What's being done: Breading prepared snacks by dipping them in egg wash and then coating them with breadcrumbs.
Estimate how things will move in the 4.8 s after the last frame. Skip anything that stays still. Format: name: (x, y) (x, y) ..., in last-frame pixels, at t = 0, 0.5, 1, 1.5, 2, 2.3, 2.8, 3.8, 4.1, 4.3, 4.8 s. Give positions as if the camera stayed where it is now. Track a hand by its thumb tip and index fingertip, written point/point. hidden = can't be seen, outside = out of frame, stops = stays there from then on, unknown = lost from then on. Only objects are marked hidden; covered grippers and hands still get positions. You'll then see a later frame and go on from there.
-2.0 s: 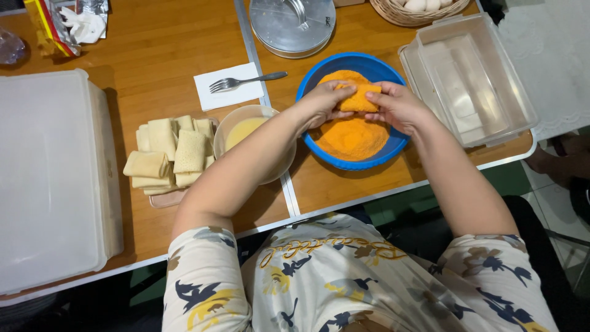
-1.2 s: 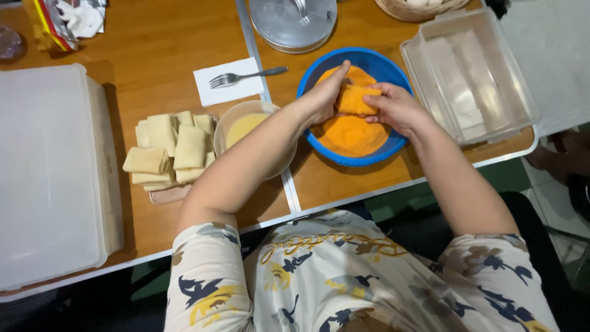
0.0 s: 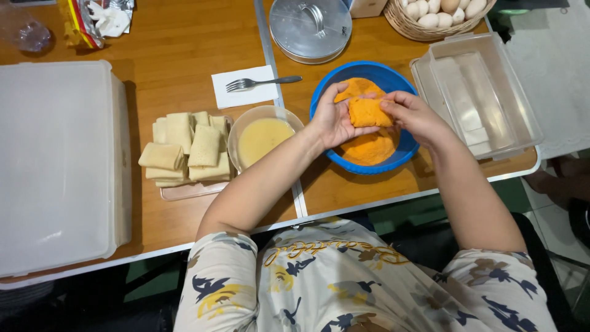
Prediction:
orange breadcrumb-coated snack roll: (370, 113) (371, 117) (372, 114) (369, 112) (369, 112) (370, 113) (364, 120) (374, 127) stops
left hand: (344, 81)/(375, 95) (358, 93)/(378, 99) (360, 97)/(376, 98) (356, 95)/(377, 100) (351, 91)/(374, 98) (354, 94)/(375, 100) (338, 84)/(376, 97) (343, 85)/(381, 111) stops
right hand: (383, 102)/(379, 103) (382, 108)/(372, 103) (376, 125)/(371, 99) (381, 116)/(376, 99) (377, 124)/(374, 99) (374, 126)/(374, 98) (354, 136)/(351, 100) (364, 111)/(358, 108) (365, 112)/(359, 108) (366, 107)/(362, 105) (362, 117)/(358, 113)

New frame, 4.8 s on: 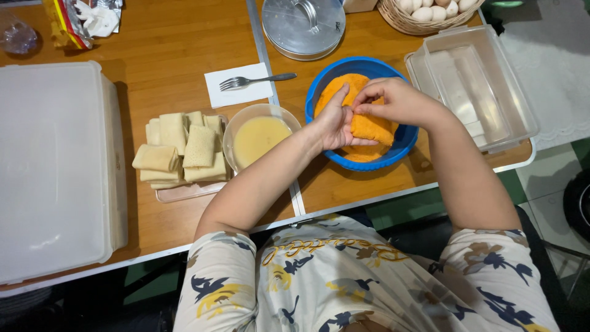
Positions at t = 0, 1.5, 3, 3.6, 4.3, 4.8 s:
orange breadcrumb-coated snack roll: (372, 126) (368, 123) (368, 114) (368, 112) (351, 108) (345, 103)
left hand: (345, 83)/(380, 106) (344, 82)/(379, 108) (357, 91)/(373, 96) (337, 81)/(374, 94) (335, 79)/(362, 93) (328, 78)/(354, 89)
right hand: (361, 112)/(356, 108) (380, 113)/(360, 104) (391, 95)/(377, 83) (407, 97)/(396, 80) (376, 135)/(371, 121) (369, 113)/(365, 112)

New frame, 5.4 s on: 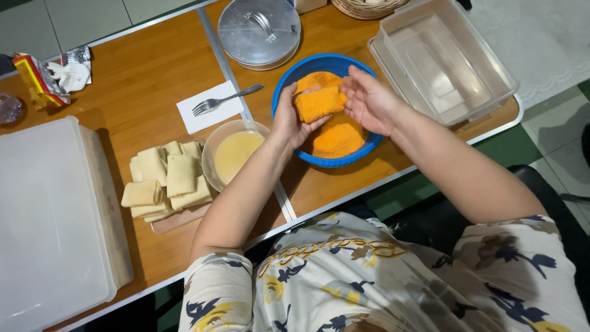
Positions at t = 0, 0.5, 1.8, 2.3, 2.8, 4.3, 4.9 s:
orange breadcrumb-coated snack roll: (320, 103) (320, 103) (321, 103) (314, 99) (328, 106) (332, 107) (336, 106)
left hand: (293, 83)/(319, 86) (293, 83)/(321, 88) (291, 85)/(320, 85) (288, 84)/(315, 82) (305, 90)/(328, 89) (321, 85)/(337, 90) (326, 119)/(329, 93)
right hand: (354, 68)/(339, 83) (348, 102)/(343, 89) (347, 100)/(342, 91) (344, 122)/(343, 117) (333, 97)/(326, 92) (339, 102)/(331, 96) (334, 116)/(332, 93)

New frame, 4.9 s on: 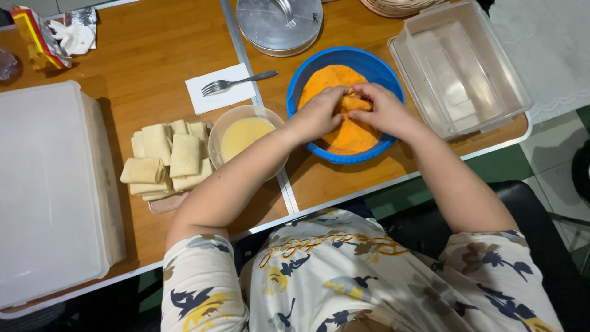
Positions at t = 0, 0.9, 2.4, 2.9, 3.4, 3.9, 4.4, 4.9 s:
orange breadcrumb-coated snack roll: (354, 104) (349, 105) (351, 101) (352, 101) (352, 101) (433, 22) (447, 39) (438, 40)
left hand: (342, 116)/(348, 90) (340, 121)/(343, 83) (332, 85)/(339, 82) (332, 83)/(348, 83) (320, 87)/(336, 87) stops
right hand: (350, 115)/(351, 91) (351, 114)/(347, 101) (351, 95)/(350, 87) (352, 98)/(349, 86) (355, 97)/(353, 89) (444, 17)/(434, 13) (453, 30)/(450, 33) (440, 32)/(438, 37)

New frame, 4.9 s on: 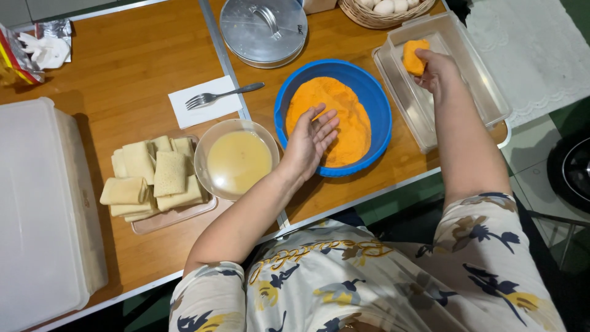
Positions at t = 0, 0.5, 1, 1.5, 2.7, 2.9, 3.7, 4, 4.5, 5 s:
orange breadcrumb-coated snack roll: (416, 56) (413, 58) (410, 59) (409, 59) (393, 66) (392, 67) (390, 65) (390, 73) stops
left hand: (310, 109)/(326, 105) (311, 110)/(329, 108) (311, 111)/(329, 110) (311, 112)/(330, 110) (308, 113)/(326, 112) (308, 114)/(325, 112) (305, 114)/(324, 112) (302, 113)/(321, 110) (333, 129)/(335, 120) (329, 134)/(334, 121)
right hand: (418, 50)/(416, 53) (414, 52)/(411, 57) (412, 53)/(410, 57) (410, 54)/(408, 57) (402, 61)/(399, 56) (404, 60)/(400, 54) (406, 43)/(396, 42) (409, 40)/(404, 39) (355, 104)/(349, 95) (340, 130)/(337, 122)

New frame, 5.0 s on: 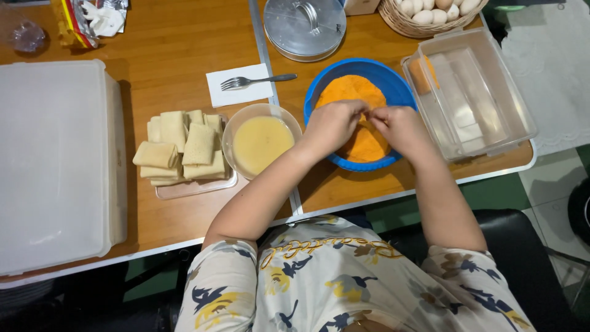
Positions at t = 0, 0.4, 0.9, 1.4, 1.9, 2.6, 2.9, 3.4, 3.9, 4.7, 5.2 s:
orange breadcrumb-coated snack roll: (423, 74) (423, 74) (423, 74) (423, 74) (429, 69) (431, 68) (447, 70) (434, 94) (430, 90) (419, 105) (413, 110)
left hand: (359, 120)/(367, 108) (363, 119)/(362, 113) (363, 121)/(365, 109) (369, 127)/(370, 116) (371, 130)/(373, 119) (378, 128)/(376, 120) (427, 83)/(421, 80) (415, 81)/(413, 80) (414, 76)/(411, 75) (406, 93)/(405, 93) (402, 93)/(399, 95)
right hand: (370, 119)/(368, 110) (372, 117)/(372, 98) (388, 110)/(387, 103) (444, 71)/(446, 68) (442, 74)/(431, 63) (450, 88)/(430, 72) (453, 79)/(443, 63) (420, 95)/(418, 97) (411, 88)/(417, 95) (405, 108)/(404, 110) (404, 119)/(403, 117)

